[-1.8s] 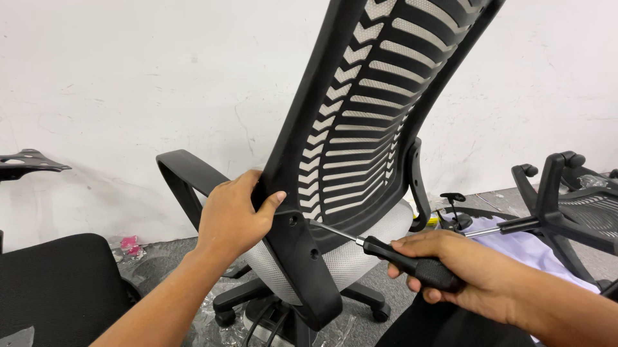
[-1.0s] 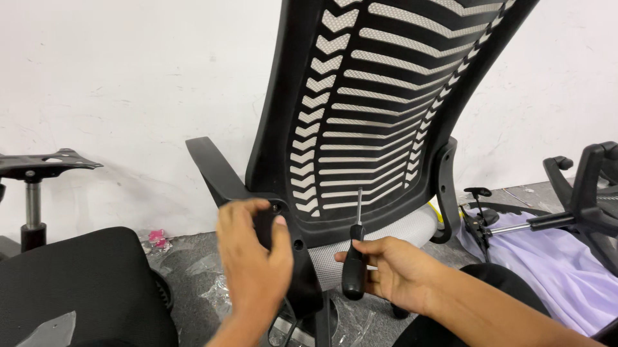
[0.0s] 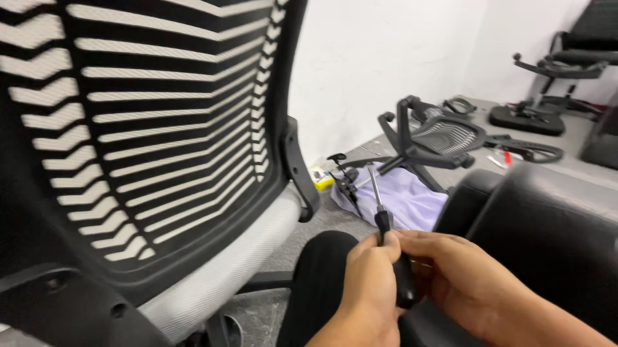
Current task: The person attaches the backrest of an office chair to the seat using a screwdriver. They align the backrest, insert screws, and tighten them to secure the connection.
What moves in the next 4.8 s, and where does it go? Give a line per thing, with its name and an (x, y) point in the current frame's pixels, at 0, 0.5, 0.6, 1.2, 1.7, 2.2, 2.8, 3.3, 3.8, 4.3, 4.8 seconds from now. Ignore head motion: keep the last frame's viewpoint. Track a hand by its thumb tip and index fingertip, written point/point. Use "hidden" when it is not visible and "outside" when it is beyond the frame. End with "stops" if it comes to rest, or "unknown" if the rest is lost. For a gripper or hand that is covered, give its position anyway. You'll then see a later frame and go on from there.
black-handled screwdriver: (388, 236) (457, 299) (457, 306) (458, 306) (457, 307) (456, 309) (444, 286) (297, 202) (83, 322) outside outside
brass-coloured screw: hidden hidden hidden hidden hidden hidden (466, 296) (325, 207) (168, 269) (160, 303) (168, 301)
left hand: (389, 234)/(409, 235) (468, 333)/(457, 311) (467, 333)/(455, 317) (472, 339)/(457, 323) (478, 343)/(460, 326) (480, 343)/(461, 331) (463, 299)/(450, 291) (320, 204)/(323, 212) (128, 284)/(136, 302) (111, 313)/outside (108, 313)/outside
right hand: (402, 238)/(388, 243) outside outside outside outside outside (477, 296)/(466, 302) (328, 215)/(324, 209) (173, 274)/(168, 267) (147, 312)/(143, 307) (154, 309)/(149, 304)

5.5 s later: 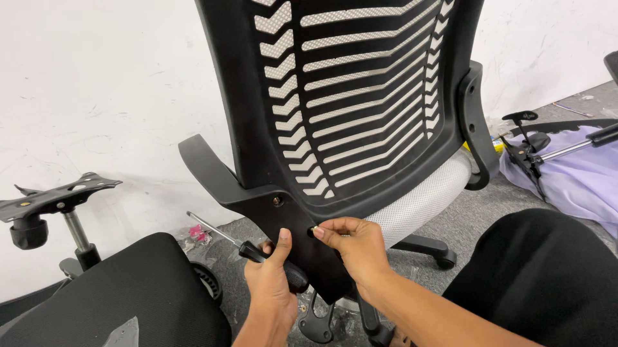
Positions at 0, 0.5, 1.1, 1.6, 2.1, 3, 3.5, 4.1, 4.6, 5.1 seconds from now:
black-handled screwdriver: (249, 251) (257, 249) (257, 248) (261, 247) (258, 251) (262, 249) (267, 250) (265, 252) (259, 249) (253, 246)
brass-coloured screw: (316, 230) (312, 234) (314, 232) (316, 230) (319, 229) (324, 230) (329, 229) (323, 231) (351, 219) (345, 217)
left hand: (285, 230)/(271, 249) (307, 235)/(289, 240) (310, 232)/(280, 248) (311, 230)/(284, 244) (297, 227)/(282, 242) (305, 231)/(285, 248) (310, 232)/(289, 250) (304, 228)/(289, 243) (297, 230)/(286, 243) (290, 230)/(286, 237)
right hand: (315, 232)/(317, 233) (319, 232)/(346, 229) (402, 163)/(420, 186) (318, 232)/(318, 228) (323, 228)/(342, 225) (327, 226)/(334, 216) (333, 226)/(332, 229) (323, 235)/(326, 222) (354, 217)/(350, 220) (351, 213)/(343, 220)

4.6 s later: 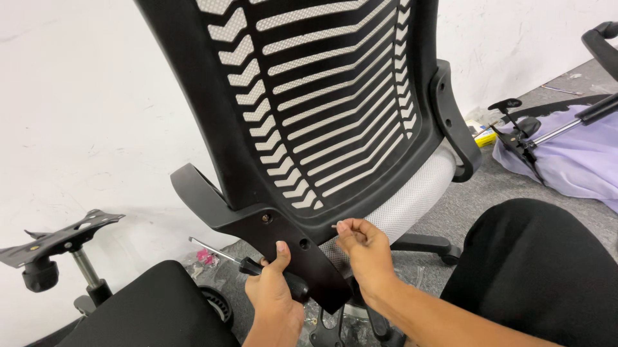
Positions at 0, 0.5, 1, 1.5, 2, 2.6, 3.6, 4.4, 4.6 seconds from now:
black-handled screwdriver: (249, 267) (243, 265) (247, 264) (248, 264) (249, 266) (248, 271) (243, 258) (212, 233) (188, 215)
brass-coloured screw: (336, 227) (330, 226) (306, 243) (300, 246) (298, 243) (302, 242) hidden hidden hidden
left hand: (284, 244)/(275, 257) (278, 244)/(275, 252) (281, 243)/(274, 250) (282, 241)/(277, 249) (283, 241)/(270, 257) (287, 243)/(279, 255) (285, 246)/(282, 242) (244, 260)/(254, 238) (302, 244)/(264, 241)
right hand: (338, 224)/(336, 227) (334, 221)/(329, 228) (311, 248)/(309, 243) (300, 247)/(303, 236) (303, 240)/(300, 236) (301, 244)/(308, 239) (234, 281)/(252, 259) (201, 246)/(215, 230) (172, 222)/(182, 199)

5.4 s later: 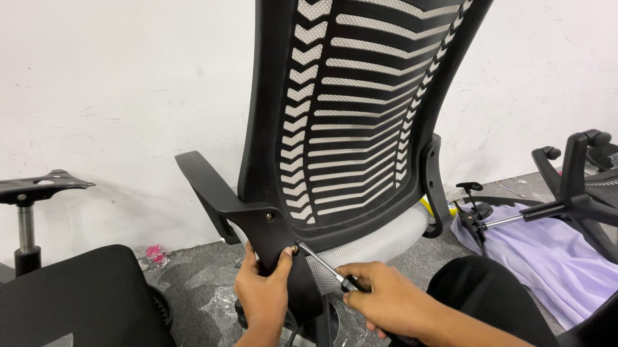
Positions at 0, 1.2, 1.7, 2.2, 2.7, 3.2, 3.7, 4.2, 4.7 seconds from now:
left hand: (287, 248)/(258, 239) (293, 248)/(275, 240) (300, 254)/(258, 250) (297, 253)/(312, 277) (306, 251)/(314, 267) (305, 248)/(309, 261) (305, 240)/(310, 255) (298, 249)/(304, 267) (292, 257)/(279, 259)
right hand: (347, 298)/(334, 274) (355, 301)/(340, 268) (346, 302)/(340, 293) (345, 289)/(348, 297) (357, 309)/(359, 283) (355, 299)/(360, 302) (362, 278)/(362, 293) (367, 287)/(370, 305) (361, 290)/(366, 290)

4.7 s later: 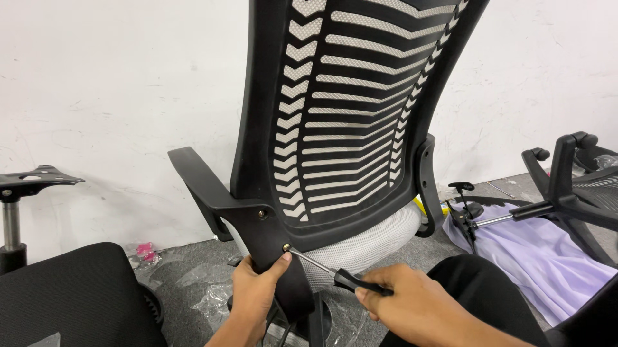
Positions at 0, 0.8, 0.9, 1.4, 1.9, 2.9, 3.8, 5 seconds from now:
right hand: (356, 289)/(361, 289) (355, 279)/(362, 284) (354, 294)/(364, 284) (361, 295)/(373, 288) (355, 287)/(364, 290) (357, 276)/(362, 287) (352, 284)/(357, 285) (353, 279)/(358, 282)

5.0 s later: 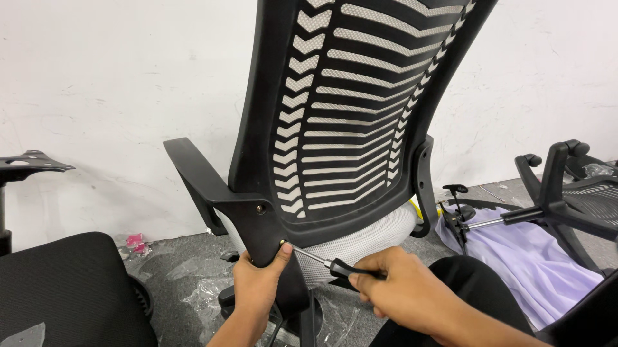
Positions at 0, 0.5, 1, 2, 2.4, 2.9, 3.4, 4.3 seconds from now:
right hand: (351, 280)/(356, 284) (353, 288)/(361, 273) (354, 299)/(367, 288) (348, 276)/(352, 279) (350, 269)/(355, 282) (350, 282)/(356, 275) (353, 292)/(354, 277) (349, 285)/(354, 274)

